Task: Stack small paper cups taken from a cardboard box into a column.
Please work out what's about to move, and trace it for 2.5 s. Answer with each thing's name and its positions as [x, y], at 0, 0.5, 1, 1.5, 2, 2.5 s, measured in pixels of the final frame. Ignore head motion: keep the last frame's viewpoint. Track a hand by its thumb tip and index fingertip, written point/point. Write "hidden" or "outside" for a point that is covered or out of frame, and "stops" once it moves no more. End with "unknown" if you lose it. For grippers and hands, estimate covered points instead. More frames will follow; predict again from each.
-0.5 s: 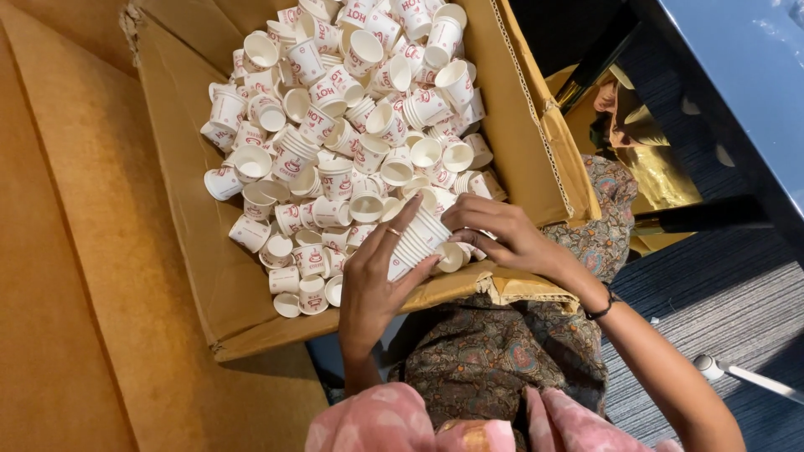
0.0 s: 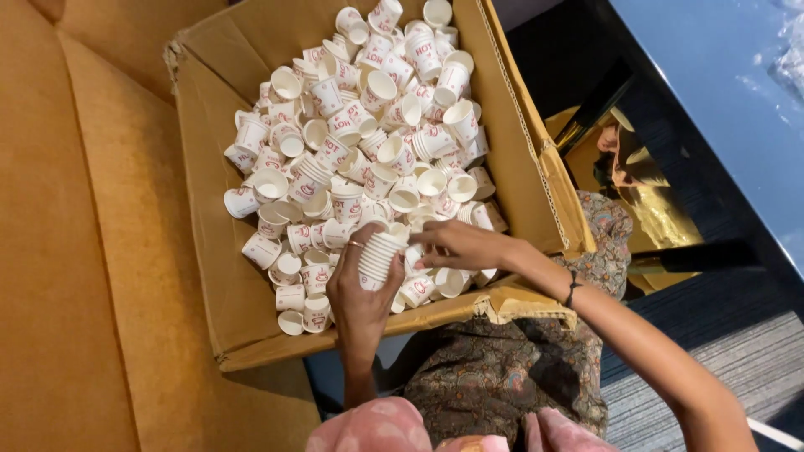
stack of nested white paper cups: [378, 257] [400, 264] [386, 261] [402, 267] [393, 263] [394, 264]
small white paper cup with red print: hidden hidden [422, 223] [413, 239] hidden hidden
left hand: [398, 258]/[375, 227] [420, 262]/[392, 211] [404, 256]/[383, 228] [420, 264]/[384, 210] [409, 262]/[387, 228] [410, 264]/[389, 229]
right hand: [418, 263]/[408, 239] [428, 254]/[414, 255] [439, 234]/[416, 214] [435, 238]/[423, 217] [416, 223]/[400, 199] [433, 216]/[430, 198]

